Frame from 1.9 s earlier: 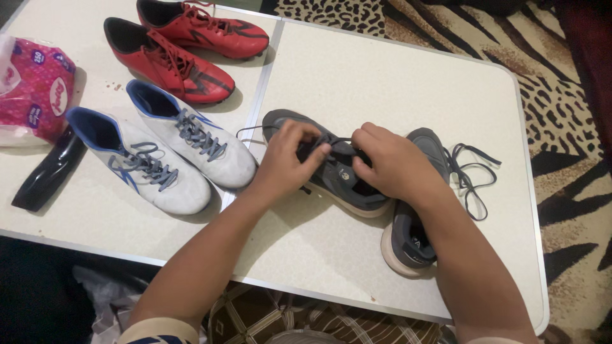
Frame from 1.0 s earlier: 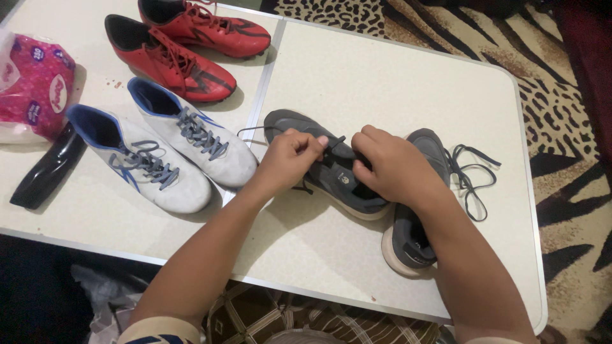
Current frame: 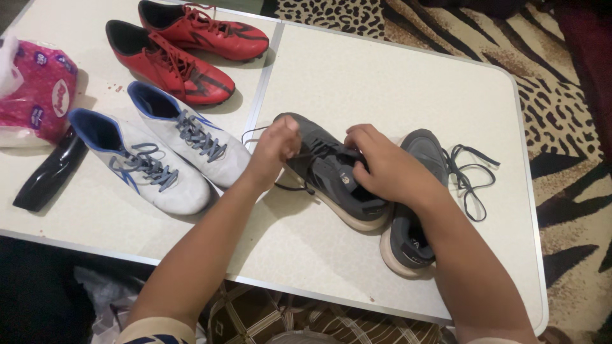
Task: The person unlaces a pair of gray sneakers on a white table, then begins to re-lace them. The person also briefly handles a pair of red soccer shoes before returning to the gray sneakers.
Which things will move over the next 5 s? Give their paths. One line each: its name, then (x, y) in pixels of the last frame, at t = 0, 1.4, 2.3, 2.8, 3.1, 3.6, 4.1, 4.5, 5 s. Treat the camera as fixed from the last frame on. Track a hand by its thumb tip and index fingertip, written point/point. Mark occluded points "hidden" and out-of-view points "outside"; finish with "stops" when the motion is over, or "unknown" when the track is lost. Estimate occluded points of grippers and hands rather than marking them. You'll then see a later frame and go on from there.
dark gray shoelace: (308, 151) (324, 138) (319, 149) (318, 155) (317, 157) (304, 147) stops
left hand: (297, 121)/(293, 134) (319, 145)/(327, 121) (323, 151)/(334, 128) (322, 152)/(316, 146) (320, 152)/(317, 147) (278, 113)/(284, 117) (280, 112)/(275, 107) (343, 141)/(340, 136) (292, 105)/(295, 121)
right hand: (358, 166)/(348, 143) (351, 180)/(342, 167) (348, 185)/(339, 172) (348, 182)/(333, 172) (348, 181)/(331, 172) (362, 163)/(348, 143) stops

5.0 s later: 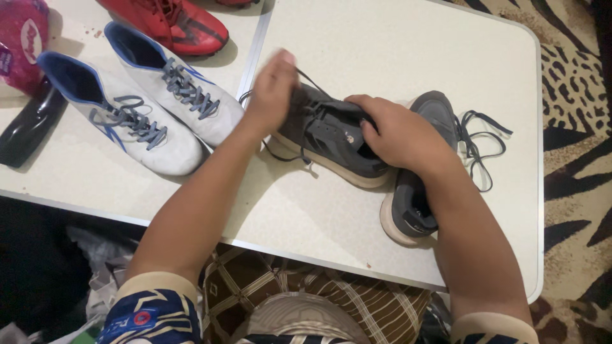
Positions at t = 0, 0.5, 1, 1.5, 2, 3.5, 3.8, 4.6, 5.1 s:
left hand: (292, 56)/(294, 76) (231, 22)/(227, 19) (325, 104)/(318, 97) (320, 112)/(314, 104) (326, 100)/(322, 97) (317, 94)/(314, 86) (321, 118)/(312, 112) (310, 83)/(311, 89) (322, 98)/(313, 98)
right hand: (364, 125)/(348, 100) (367, 123)/(353, 100) (361, 121)/(346, 99) (371, 113)/(364, 96) (358, 132)/(350, 97) (353, 119)/(356, 112) (350, 122)/(355, 114) (351, 128)/(354, 119) (351, 129)/(351, 118)

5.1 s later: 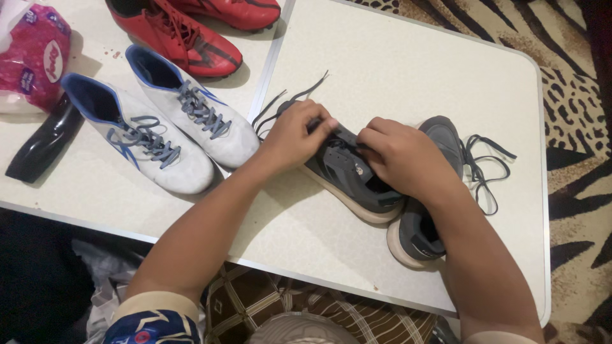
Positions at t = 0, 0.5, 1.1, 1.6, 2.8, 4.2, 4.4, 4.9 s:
dark gray shoelace: (323, 132) (325, 133) (313, 132) (314, 128) (300, 126) (342, 143) (345, 142) (367, 108)
left hand: (332, 123)/(323, 122) (331, 120)/(320, 101) (293, 90)/(289, 72) (311, 108)/(313, 107) (271, 71)/(279, 72) (337, 155)/(349, 154) (333, 149)/(335, 155) (323, 131)/(323, 117)
right hand: (362, 154)/(362, 144) (360, 152)/(362, 141) (361, 150)/(361, 139) (358, 153)/(358, 142) (361, 150)/(361, 141) (354, 161)/(350, 148) (361, 151)/(363, 146) (438, 108)/(440, 88)

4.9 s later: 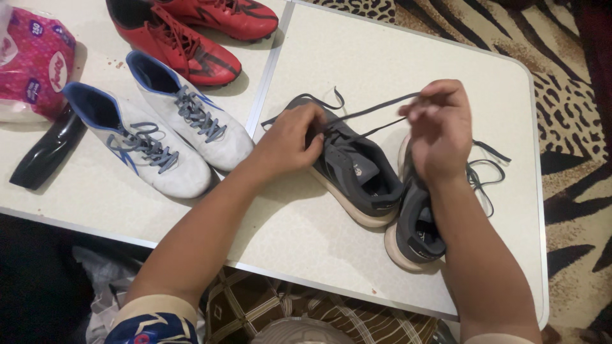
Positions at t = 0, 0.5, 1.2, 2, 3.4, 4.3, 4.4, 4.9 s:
dark gray shoelace: (361, 115) (362, 127) (339, 134) (334, 134) (333, 127) (319, 126) (318, 125) (330, 120)
left hand: (319, 137)/(318, 124) (326, 142)/(320, 135) (329, 142)/(323, 139) (328, 144)/(318, 141) (331, 142)/(315, 142) (294, 99)/(284, 111) (292, 97)/(280, 111) (318, 127)/(307, 132)
right hand: (430, 114)/(431, 95) (399, 117)/(400, 97) (367, 132)/(379, 133) (345, 176)/(353, 160) stops

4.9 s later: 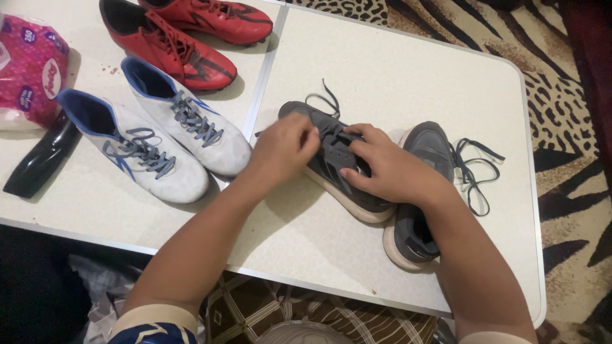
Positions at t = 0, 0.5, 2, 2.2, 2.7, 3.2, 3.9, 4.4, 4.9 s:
dark gray shoelace: (327, 122) (319, 116) (324, 127) (325, 128) (310, 121) (321, 124) (308, 122) (314, 123) (317, 128)
left hand: (315, 129)/(304, 134) (305, 109)/(286, 98) (314, 124)/(302, 120) (322, 148)/(319, 141) (285, 98)/(280, 99) (324, 138)/(325, 127) (294, 104)/(290, 89) (309, 127)/(309, 126) (316, 129)/(322, 122)
right hand: (344, 176)/(352, 162) (344, 176)/(350, 159) (345, 175)/(353, 159) (344, 174)/(353, 160) (346, 171)/(349, 155) (351, 167)/(355, 151) (349, 169)/(354, 155) (343, 179)/(351, 161) (342, 169)/(346, 145)

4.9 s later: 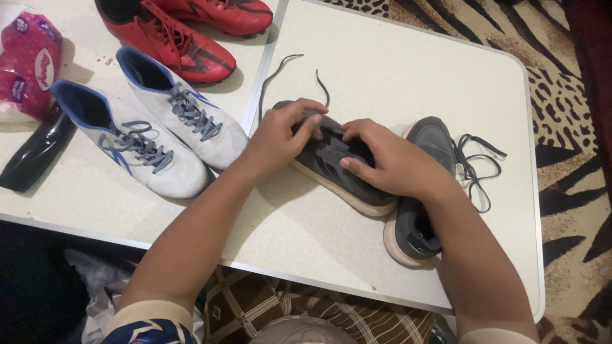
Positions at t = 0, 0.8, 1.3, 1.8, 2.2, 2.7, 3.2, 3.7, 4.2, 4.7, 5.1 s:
dark gray shoelace: (318, 122) (318, 127) (313, 126) (316, 126) (300, 120) (312, 122) (306, 129) (312, 127) (295, 117) (283, 116) (316, 121)
left hand: (317, 123)/(323, 116) (314, 120)/(312, 126) (312, 114)/(311, 124) (323, 126)/(318, 124) (276, 86)/(281, 95) (324, 128)/(320, 116) (309, 110)/(297, 113) (327, 135)/(325, 123) (273, 82)/(278, 87) (232, 64)/(229, 61) (323, 132)/(328, 118)
right hand: (343, 165)/(348, 140) (345, 179)/(338, 130) (347, 178)/(339, 131) (345, 178)/(335, 137) (345, 177)/(335, 138) (345, 178)/(335, 135) (343, 178)/(336, 130) (343, 181)/(334, 143) (344, 178)/(338, 140) (346, 179)/(339, 142) (346, 179)/(337, 147)

